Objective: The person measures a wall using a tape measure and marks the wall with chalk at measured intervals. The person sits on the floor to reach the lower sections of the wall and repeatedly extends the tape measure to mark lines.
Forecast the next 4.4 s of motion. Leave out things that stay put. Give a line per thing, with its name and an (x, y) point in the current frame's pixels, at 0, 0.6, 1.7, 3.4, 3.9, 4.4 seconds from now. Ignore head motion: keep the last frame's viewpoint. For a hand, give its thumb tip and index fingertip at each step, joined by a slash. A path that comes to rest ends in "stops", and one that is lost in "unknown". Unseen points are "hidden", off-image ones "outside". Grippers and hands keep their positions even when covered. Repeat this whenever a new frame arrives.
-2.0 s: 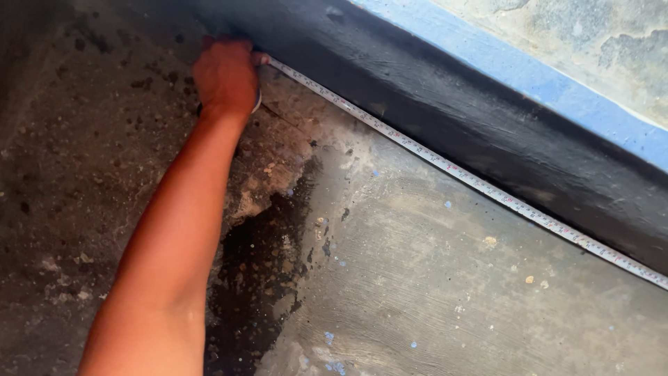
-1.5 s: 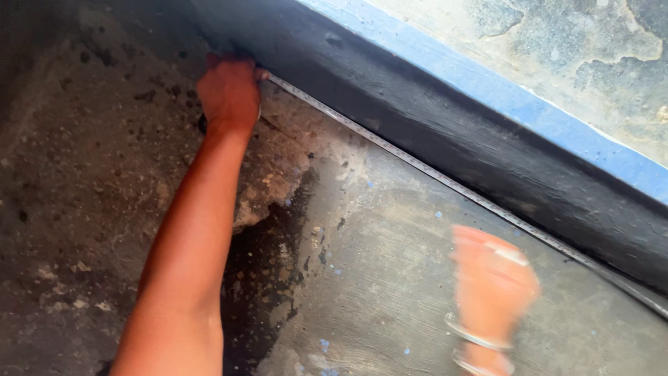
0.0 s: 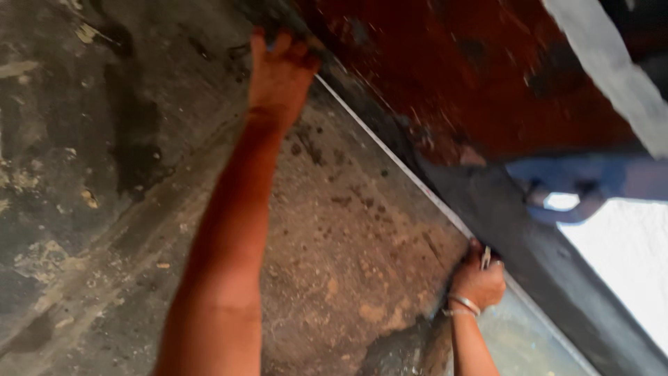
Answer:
tape measure with round blue case: (292, 61) (303, 40) (335, 72) hidden hidden (360, 81)
white chalk stick: (485, 258) (482, 265) (480, 290) (473, 289) (492, 297) (489, 293)
left hand: (300, 70)/(311, 58) (327, 62)/(320, 33) (361, 82)/(361, 64) unknown
right hand: (472, 240)/(480, 262) (471, 255)/(477, 262) (474, 273)/(476, 287) (475, 288)/(477, 300) (491, 289)/(496, 308) (493, 292)/(492, 304)

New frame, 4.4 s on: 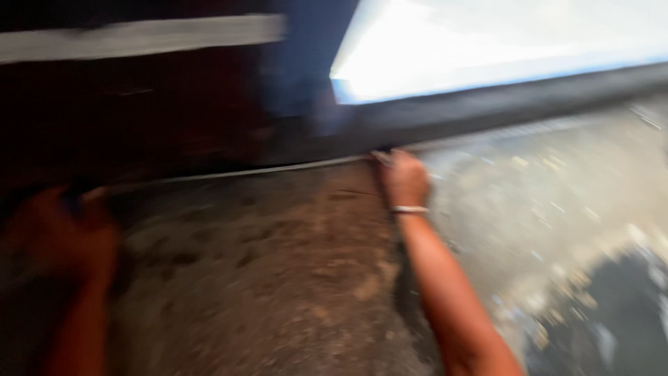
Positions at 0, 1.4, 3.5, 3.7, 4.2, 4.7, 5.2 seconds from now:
tape measure with round blue case: (73, 205) outside outside outside outside outside outside
white chalk stick: (383, 159) (380, 144) hidden hidden hidden hidden hidden
left hand: (75, 205)/(42, 201) outside outside outside outside outside outside
right hand: (383, 156)/(394, 162) (361, 149)/(364, 148) unknown

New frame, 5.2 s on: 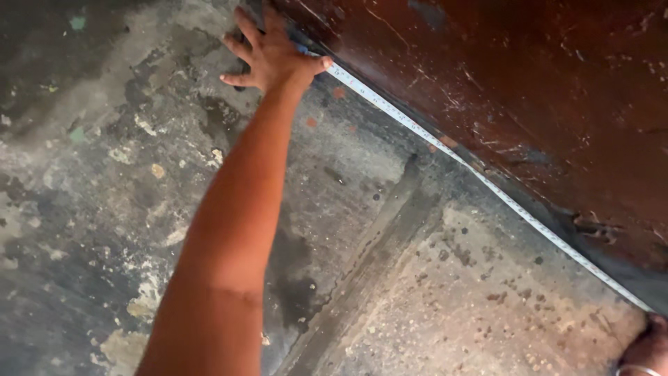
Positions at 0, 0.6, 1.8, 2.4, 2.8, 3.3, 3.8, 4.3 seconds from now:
tape measure with round blue case: (292, 54) (296, 64) (305, 64) stops
white chalk stick: hidden (455, 218) (369, 108) stops
left hand: (326, 68)/(263, 2) (329, 76)/(257, 21) (318, 65)/(262, 31) (316, 53)/(269, 32) (325, 45)/(267, 34) (317, 48)/(270, 36) (320, 54)/(268, 35) (321, 47)/(268, 40)
right hand: (654, 312)/(653, 295) (463, 245)/(463, 226) (375, 120)/(371, 106) (373, 121)/(367, 111) (377, 121)/(370, 107) stops

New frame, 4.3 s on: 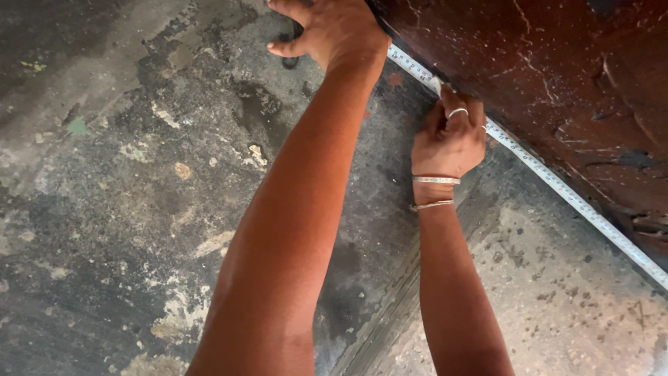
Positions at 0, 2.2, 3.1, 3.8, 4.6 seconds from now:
tape measure with round blue case: (355, 29) hidden (289, 171) outside outside
white chalk stick: (437, 87) (444, 250) (431, 323) outside outside
right hand: (445, 105)/(445, 83) (445, 260)/(452, 242) (429, 339)/(440, 316) outside outside

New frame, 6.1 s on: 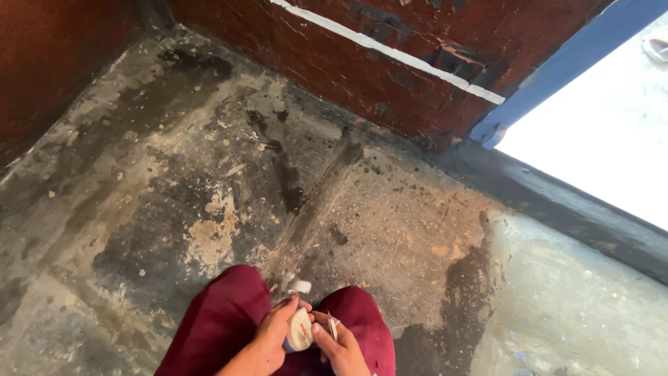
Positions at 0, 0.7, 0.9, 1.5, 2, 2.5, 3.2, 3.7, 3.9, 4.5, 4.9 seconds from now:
tape measure with round blue case: (299, 330) (277, 327) (296, 322) (312, 190) (320, 144) (299, 151) (268, 108) (278, 118) (277, 122) (268, 97) (268, 91)
white chalk stick: (333, 328) (284, 317) (313, 324) (354, 202) (324, 133) (303, 122) (271, 106) (282, 114) (283, 117) (271, 95) (270, 90)
left hand: (293, 296)/(306, 306) (213, 270)/(227, 279) (185, 251)/(199, 259) (151, 139)/(160, 146) (197, 122)/(186, 109) (200, 124)/(190, 112) (188, 118)/(179, 109) (192, 117)/(182, 105) (176, 66)/(165, 59) (187, 53)/(174, 41) (187, 53)/(172, 39)
right hand: (318, 326)/(311, 319) (274, 321)/(281, 303) (294, 319)/(301, 306) (339, 202)/(345, 203) (317, 147)/(312, 142) (292, 141)/(295, 151) (258, 105)/(271, 107) (272, 113)/(278, 116) (272, 115)/(280, 120) (259, 97)/(268, 96) (258, 92)/(268, 89)

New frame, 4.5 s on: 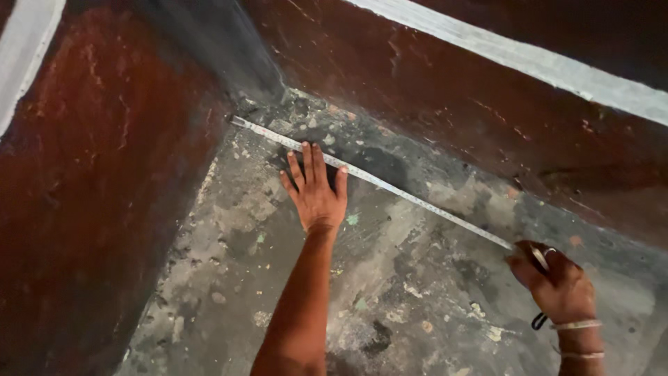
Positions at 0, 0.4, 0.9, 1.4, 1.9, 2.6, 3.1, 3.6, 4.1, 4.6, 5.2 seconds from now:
tape measure with round blue case: (530, 261) (535, 252) (539, 228) (606, 245) (597, 252) (601, 252) (604, 246) (609, 247) (612, 249) stops
white chalk stick: (540, 258) (542, 253) (543, 231) (618, 250) (588, 267) (591, 267) (593, 261) (598, 262) stops
left hand: (344, 167)/(313, 144) (344, 166)/(310, 142) (343, 167)/(312, 144) (343, 163)/(314, 142) (346, 164)/(316, 143) (343, 168)/(317, 146) (347, 170)/(320, 150) (335, 182)/(319, 158) (330, 182)/(315, 162) (341, 178)/(320, 158) (349, 170)/(322, 149)
right hand: (513, 262)/(518, 244) (512, 253)/(522, 236) (519, 229)/(535, 214) (584, 243)/(614, 236) (572, 245)/(609, 237) (563, 247)/(613, 234) (570, 245)/(619, 230) (571, 243)/(624, 229) (580, 245)/(628, 231) (581, 243)/(626, 229) (585, 242)/(628, 229)

